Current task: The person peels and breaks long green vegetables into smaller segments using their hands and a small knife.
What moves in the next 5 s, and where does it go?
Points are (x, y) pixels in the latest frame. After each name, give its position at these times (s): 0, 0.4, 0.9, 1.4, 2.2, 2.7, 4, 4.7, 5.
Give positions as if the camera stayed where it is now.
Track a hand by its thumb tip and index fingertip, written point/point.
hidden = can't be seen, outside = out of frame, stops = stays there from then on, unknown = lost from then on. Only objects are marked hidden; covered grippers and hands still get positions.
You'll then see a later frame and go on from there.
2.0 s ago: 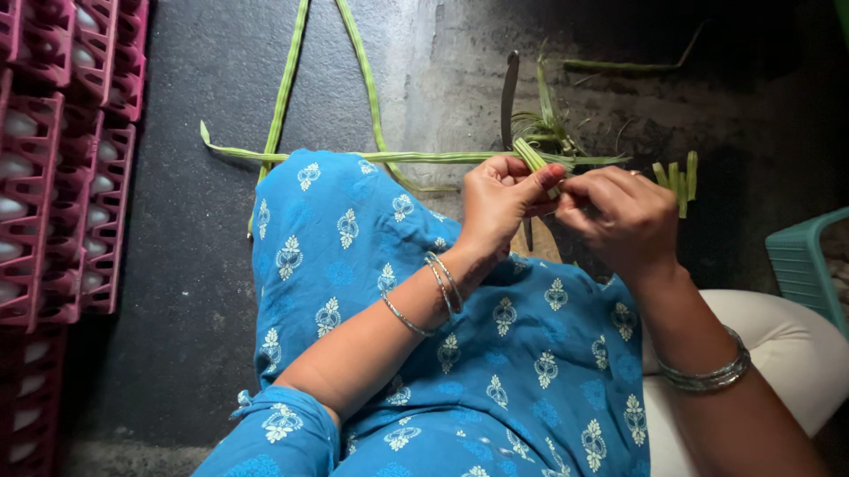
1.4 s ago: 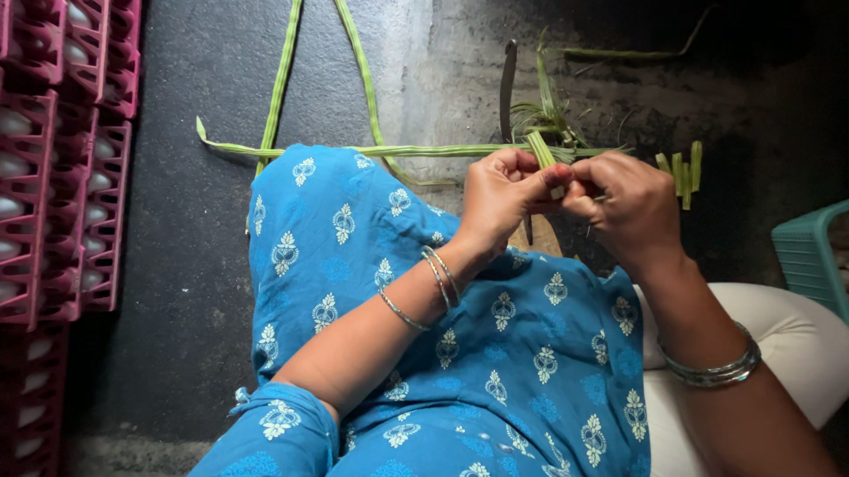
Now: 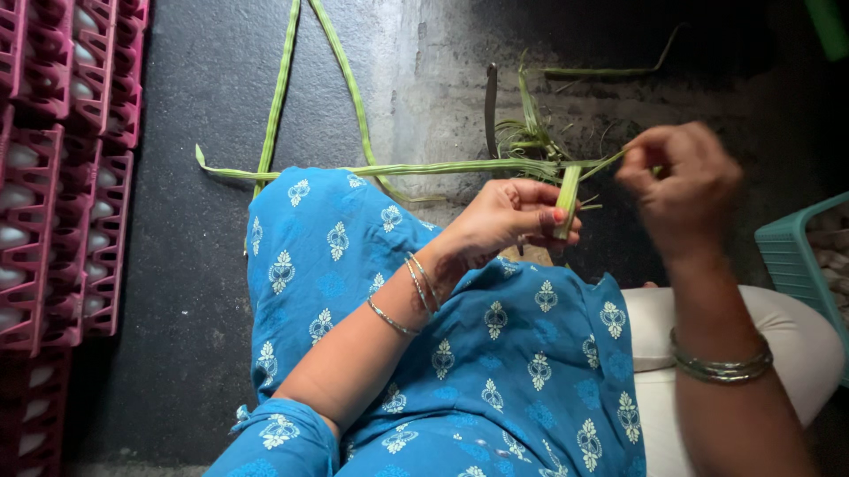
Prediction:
short green drumstick segment: (566, 201) (552, 178) (538, 170) (534, 168) (534, 177) (553, 204) (528, 170) stops
left hand: (560, 212)/(574, 204) (543, 184)/(566, 170) (532, 173)/(542, 169) (534, 175)/(539, 167) (537, 183)/(546, 167) (547, 211)/(558, 204) (524, 163)/(540, 155) (541, 180)/(544, 166) (543, 186)/(547, 175)
right hand: (634, 149)/(644, 161) (666, 140)/(659, 133) (562, 200)/(580, 176) (561, 191)/(603, 165) (548, 202)/(593, 173) (649, 148)/(705, 120) (559, 192)/(575, 162) (551, 192)/(599, 172) (553, 198)/(600, 167)

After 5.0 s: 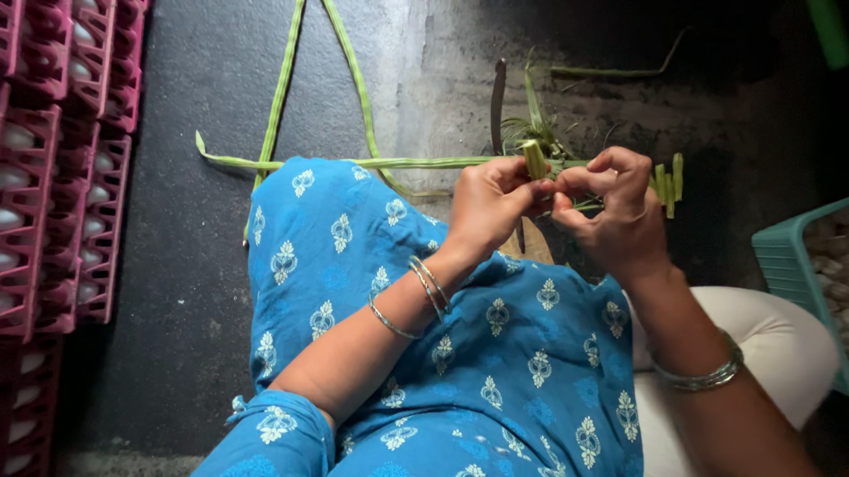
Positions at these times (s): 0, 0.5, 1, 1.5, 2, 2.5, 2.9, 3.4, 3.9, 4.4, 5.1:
short green drumstick segment: (537, 167) (555, 187) (551, 187) (543, 173) (542, 168) (556, 183) (577, 201) (571, 195) (548, 177) (537, 173) (545, 191)
left hand: (545, 184)/(550, 172) (559, 201)/(566, 198) (547, 190)/(573, 188) (542, 179)/(555, 179) (545, 175)/(551, 181) (561, 194)/(570, 193) (563, 211)/(582, 192) (554, 196)/(579, 181) (535, 175)/(561, 168) (539, 179)/(544, 171) (549, 205)/(557, 192)
right hand: (556, 195)/(605, 165) (584, 180)/(631, 155) (638, 150)/(653, 149) (570, 196)/(600, 184) (563, 193)/(613, 171) (589, 184)/(637, 156) (697, 139)/(750, 119) (616, 166)/(624, 150) (588, 190)/(601, 172) (555, 201)/(591, 175) (577, 194)/(620, 166)

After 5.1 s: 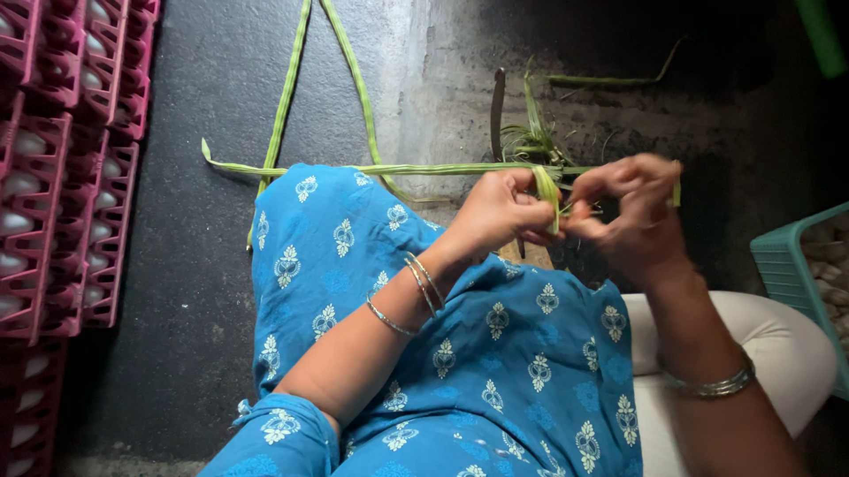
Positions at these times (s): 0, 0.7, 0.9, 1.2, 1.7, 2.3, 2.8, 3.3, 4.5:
short green drumstick segment: (548, 197) (556, 200) (557, 206) (687, 172) (670, 183) (651, 195) stops
long green drumstick pod: (405, 170) (405, 170) (405, 170) (405, 170) (405, 170) (407, 174) (399, 180) (413, 149) (538, 139)
left hand: (552, 212)/(560, 199) (533, 204)/(570, 180) (539, 198)/(561, 175) (470, 209)/(415, 130) (225, 280)/(97, 226) (258, 233)/(147, 193) (480, 140)/(482, 105) (521, 175)/(522, 160) outside
right hand: (580, 201)/(622, 174) (603, 188)/(600, 156) (572, 214)/(562, 190) (689, 180)/(696, 165) (622, 158)/(625, 142) (540, 194)/(529, 170) (536, 180)/(518, 172) (567, 168)/(556, 171) (599, 126)/(605, 127)

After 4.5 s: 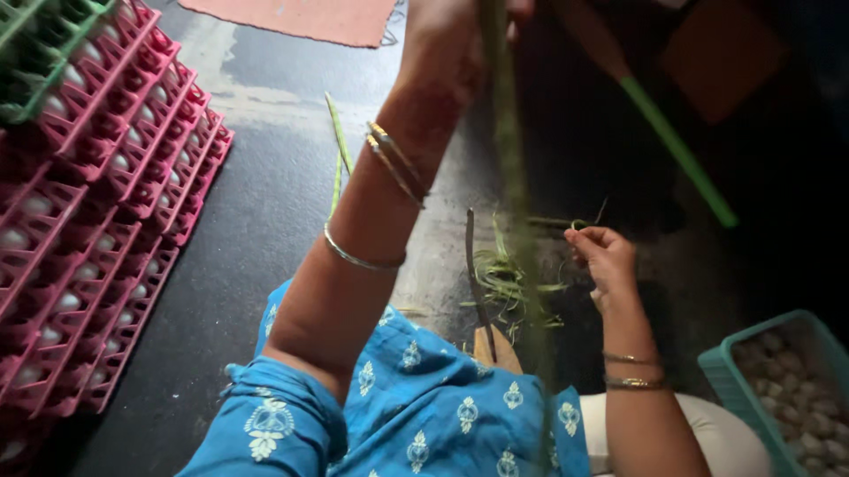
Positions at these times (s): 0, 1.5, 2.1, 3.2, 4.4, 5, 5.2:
long green drumstick pod: (521, 238) (546, 375) (540, 374) (531, 371) (550, 385) (559, 368) (560, 380)
left hand: outside (506, 244)/(514, 247) (500, 242)/(511, 246) (487, 237)/(496, 240) (503, 244)/(511, 248) (489, 246)/(495, 253) (491, 247)/(498, 254)
right hand: (570, 234)/(576, 236) (521, 240)/(521, 237) (528, 272)/(526, 273) (587, 243)/(578, 234) (514, 252)/(513, 245) (530, 275)/(528, 267) (533, 264)/(532, 259)

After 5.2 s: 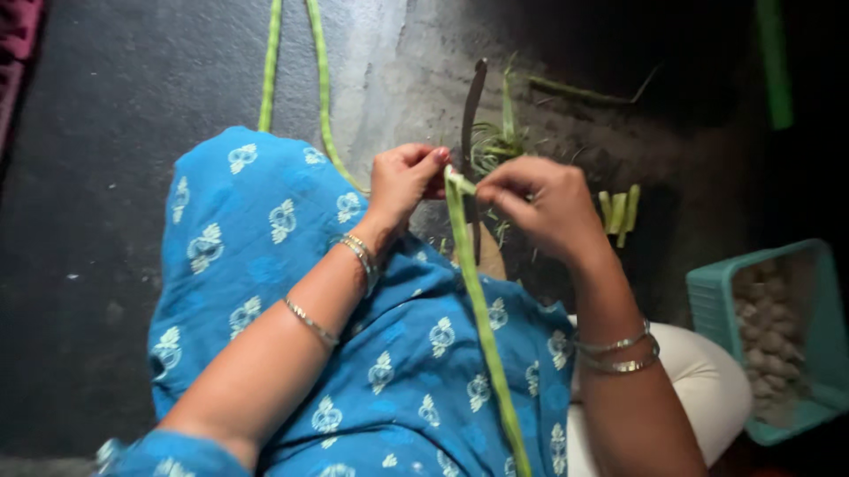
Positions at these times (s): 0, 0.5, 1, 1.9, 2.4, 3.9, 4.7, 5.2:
long green drumstick pod: (486, 331) (516, 297) (524, 237) (486, 287) (473, 294) (492, 313) (486, 296) (466, 248)
left hand: (445, 149)/(453, 159) (503, 157)/(524, 164) (509, 138)/(515, 143) (440, 122)/(456, 136) (425, 126)/(451, 129) (473, 154)/(483, 155) (461, 141)/(473, 138) (438, 19)/(450, 11)
right hand: (488, 191)/(488, 184) (535, 145)/(516, 141) (488, 156)/(479, 165) (528, 213)/(521, 217) (579, 145)/(577, 140) (507, 181)/(510, 193) (600, 155)/(607, 143) (613, 148)/(612, 132)

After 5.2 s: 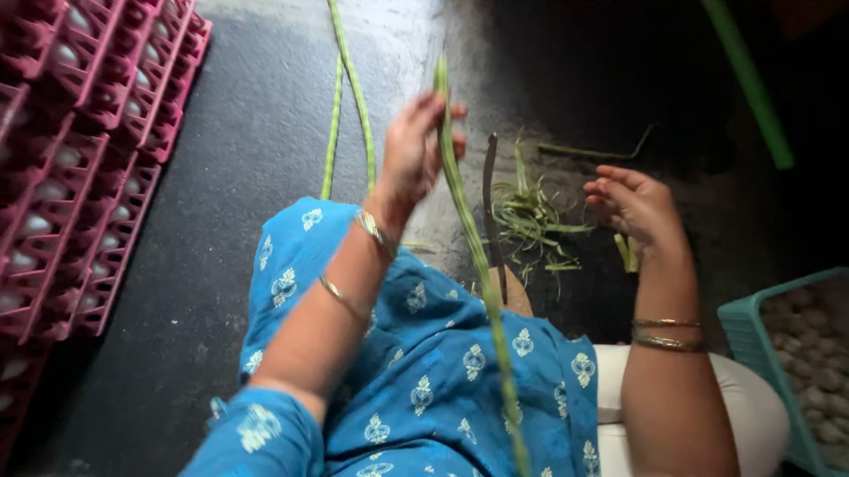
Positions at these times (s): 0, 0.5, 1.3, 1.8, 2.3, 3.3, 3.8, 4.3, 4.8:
long green drumstick pod: (484, 278) (452, 14) (365, 214) (367, 207) (365, 181) (366, 204) (368, 221) stops
left hand: (437, 101)/(446, 94) (780, 12)/outside (503, 215)/(493, 214) (487, 214)/(470, 208) (488, 190)/(469, 192) (484, 205)/(474, 204) (484, 216)/(475, 213) (485, 218)/(474, 216) (492, 205)/(481, 201)
right hand: (598, 179)/(596, 168) (602, 177)/(595, 166) (509, 212)/(507, 196) (506, 205)/(507, 193) (498, 184)/(500, 173) (493, 198)/(495, 188) (493, 211)/(494, 201) (493, 212)/(497, 202) (508, 215)/(513, 203)

